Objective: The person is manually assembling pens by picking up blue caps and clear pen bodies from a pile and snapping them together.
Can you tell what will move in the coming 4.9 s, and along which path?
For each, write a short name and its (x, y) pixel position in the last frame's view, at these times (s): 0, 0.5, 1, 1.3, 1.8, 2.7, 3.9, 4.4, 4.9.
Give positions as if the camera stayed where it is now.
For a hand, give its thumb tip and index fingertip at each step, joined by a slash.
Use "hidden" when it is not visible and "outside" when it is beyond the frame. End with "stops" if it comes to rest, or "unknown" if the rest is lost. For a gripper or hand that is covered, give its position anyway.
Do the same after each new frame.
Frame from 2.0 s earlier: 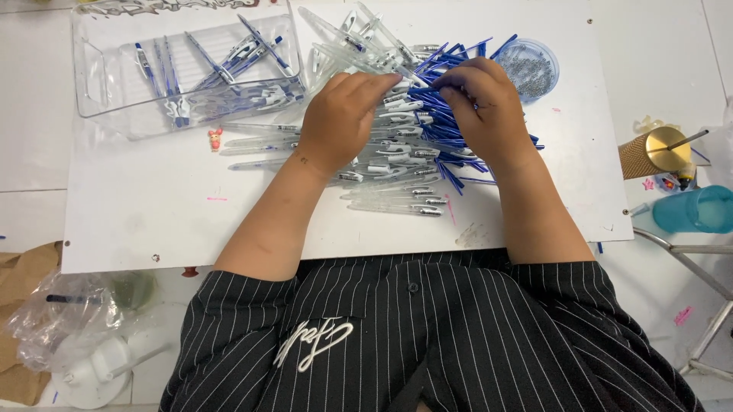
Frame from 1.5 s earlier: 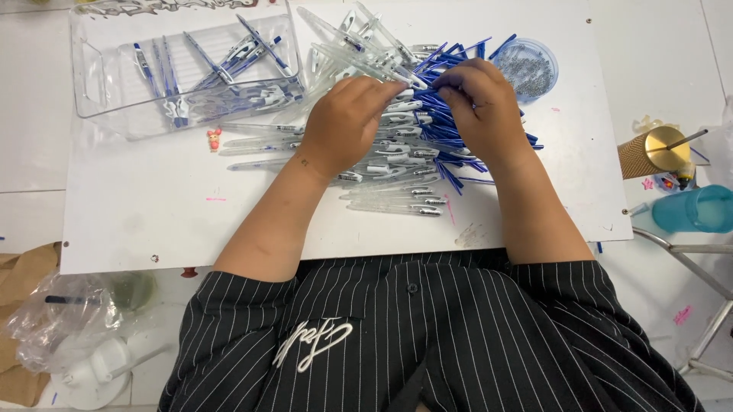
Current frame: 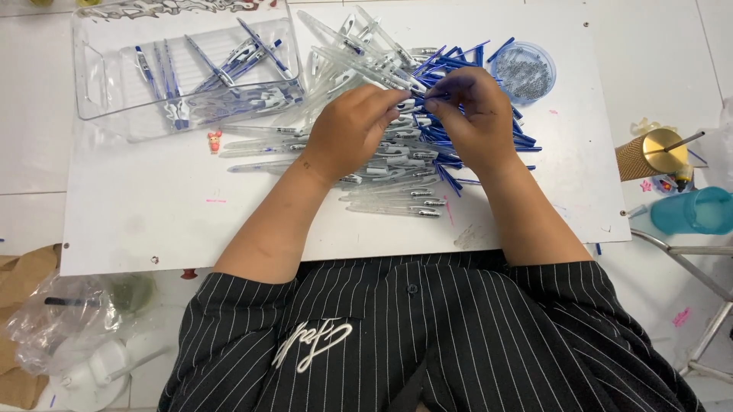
clear pen barrel with white clip: (392, 102) (394, 107) (397, 109) (396, 112) (395, 111) (396, 109) (400, 108) (276, 37) (207, 56)
left hand: (395, 112)/(407, 94) (397, 116)/(410, 101) (399, 113)/(408, 99) (402, 117)/(411, 104) (405, 117)/(412, 107) (404, 116)/(410, 106) (411, 115)/(418, 101) (284, 46)/(301, 19) (336, 72)/(348, 59)
right hand: (431, 105)/(441, 85) (443, 90)/(429, 85) (438, 99)/(435, 118) (424, 105)/(414, 109) (424, 98)/(429, 129) (426, 104)/(419, 121) (437, 88)/(439, 124) (501, 46)/(497, 46) (506, 46)/(505, 50)

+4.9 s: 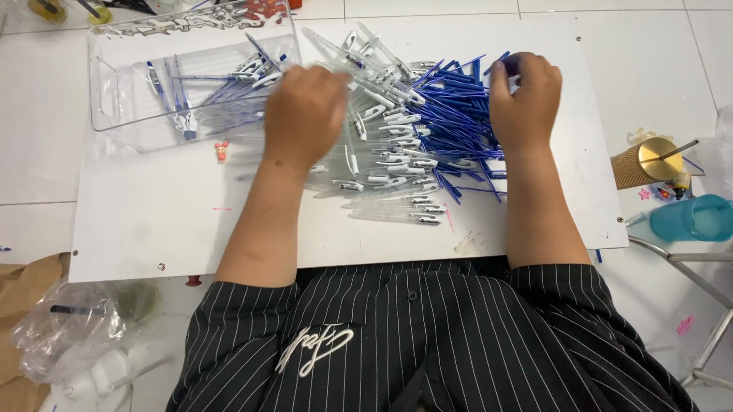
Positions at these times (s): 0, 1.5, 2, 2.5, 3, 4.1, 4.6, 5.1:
clear pen barrel with white clip: hidden hidden hidden (362, 116) (369, 108) (366, 102) stops
left hand: (337, 89)/(349, 77) (342, 122)/(360, 120) (341, 131)/(373, 115) (357, 130)/(368, 118) (362, 121)/(371, 105) (364, 115)/(369, 94) stops
right hand: (498, 65)/(497, 69) (525, 79)/(529, 79) (535, 60)/(535, 65) (526, 66)/(527, 69) (500, 101)/(510, 92) (514, 94)/(521, 92) (524, 86)/(521, 75) (528, 83)/(533, 73)

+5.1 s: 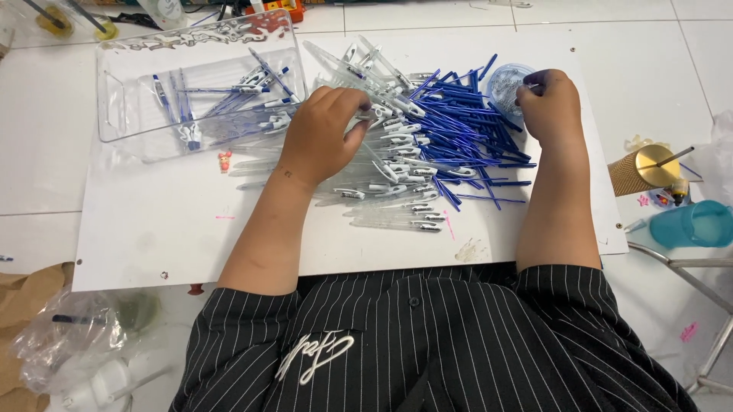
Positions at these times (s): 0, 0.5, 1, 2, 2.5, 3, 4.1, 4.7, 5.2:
clear pen barrel with white clip: (364, 112) (366, 111) (367, 113) (365, 114) (366, 114) (366, 113) (371, 120) (381, 125) (376, 111)
left hand: (364, 122)/(366, 106) (366, 119)/(365, 105) (366, 121)/(366, 106) (363, 123)/(365, 107) (363, 125)/(366, 108) (363, 124)/(367, 107) (378, 122)/(386, 110) (390, 129)/(394, 118) (379, 117)/(384, 103)
right hand: (524, 91)/(529, 81) (513, 90)/(529, 92) (517, 79)/(527, 89) (520, 97)/(525, 89) (524, 75)/(528, 86) (533, 99)/(528, 88) (433, 117)/(432, 109) (420, 116)/(418, 106) (425, 112)/(426, 93)

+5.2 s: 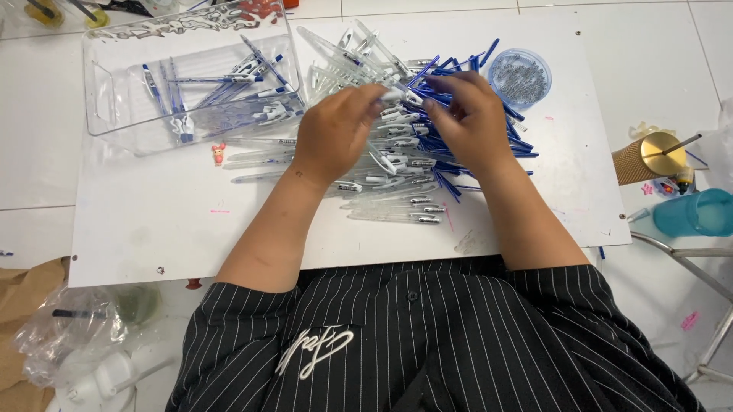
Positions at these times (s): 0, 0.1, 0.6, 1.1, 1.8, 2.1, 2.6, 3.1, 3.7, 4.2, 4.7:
clear pen barrel with white clip: (374, 100) (361, 84) (373, 99) (374, 99) (375, 99) (375, 97) (378, 100) (383, 109) (383, 107) (383, 108) (371, 90)
thin blue ink refill: hidden hidden hidden hidden hidden hidden (462, 81) (469, 86) (467, 86) (454, 102) hidden
left hand: (378, 106)/(383, 91) (362, 91)/(372, 75) (376, 103)/(383, 93) (381, 105)/(380, 90) (380, 107)/(378, 85) (382, 107)/(377, 82) (381, 111)/(382, 83) (388, 115)/(395, 100) (385, 115)/(393, 99) (384, 115)/(393, 102) (372, 101)/(380, 81)
right hand: (426, 101)/(427, 80) (434, 104)/(438, 93) (427, 146)/(427, 129) (423, 143)/(425, 134) (417, 142)/(422, 134) (423, 123)/(424, 119) (457, 86)/(447, 69) (453, 91)/(429, 83) (446, 93)/(434, 88) (422, 110)/(415, 103) (437, 96)/(448, 56)

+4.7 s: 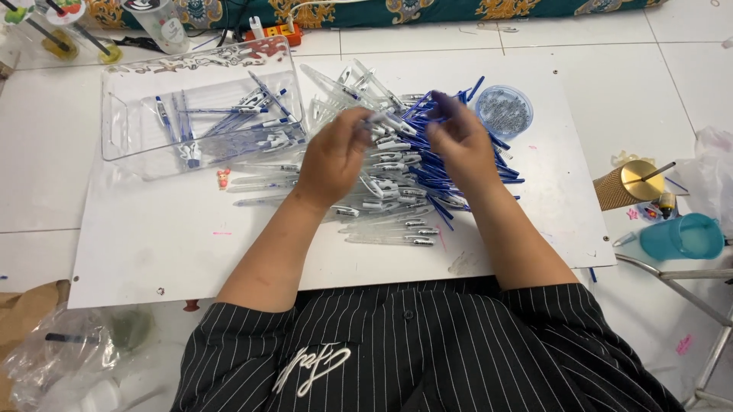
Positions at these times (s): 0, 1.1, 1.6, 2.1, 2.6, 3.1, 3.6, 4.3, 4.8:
clear pen barrel with white clip: (366, 121) (355, 115) (365, 124) (370, 126) (373, 128) (375, 139) (375, 143) (382, 144) (298, 117)
small blue pen cap: hidden hidden hidden (441, 117) (426, 120) (418, 133) (405, 136) (413, 143) hidden
left hand: (367, 131)/(375, 114) (355, 128)/(359, 102) (356, 131)/(363, 120) (363, 134)/(370, 122) (366, 138)/(373, 125) (373, 142)/(380, 133) (373, 145)/(380, 141) (380, 147)/(384, 141) (233, 91)/(226, 62)
right hand: (426, 127)/(435, 93) (442, 128)/(439, 117) (441, 136)/(445, 127) (442, 122)/(438, 113) (432, 127)/(430, 118) (424, 130)/(419, 124) (409, 146)/(403, 124) (421, 133)/(417, 157) (518, 83)/(514, 75)

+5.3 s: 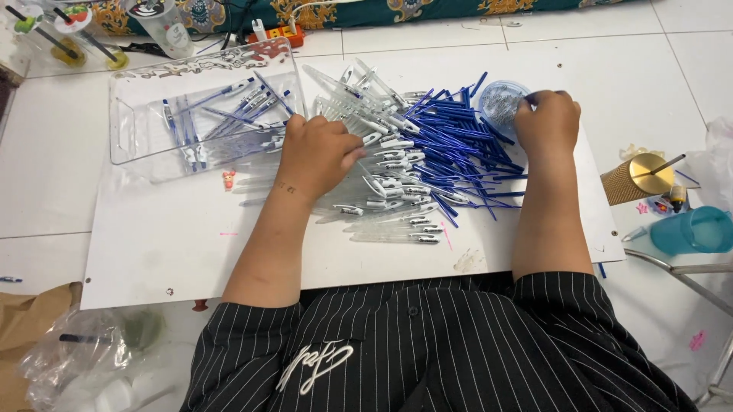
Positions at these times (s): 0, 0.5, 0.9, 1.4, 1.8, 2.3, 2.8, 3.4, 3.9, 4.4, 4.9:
clear pen barrel with white clip: (362, 169) (346, 181) (343, 155) (374, 138) (385, 125) (391, 135) (392, 136) (392, 137) (379, 123) stops
left hand: (362, 151)/(360, 148) (338, 161)/(363, 157) (343, 163)/(357, 152) (361, 146)/(368, 135) (366, 138)/(379, 126) (378, 141)/(382, 134) (379, 144)/(381, 138) (380, 144)/(382, 138) (368, 138)/(373, 130) stops
right hand: (523, 104)/(530, 102) (517, 118)/(521, 112) (519, 119)/(521, 112) (515, 113)/(520, 107) (476, 99)/(474, 93) (440, 122)/(433, 118) (440, 122)/(436, 119) (433, 125)/(429, 123) (423, 137)/(424, 136) (431, 153)/(430, 143) (441, 148)/(437, 138)

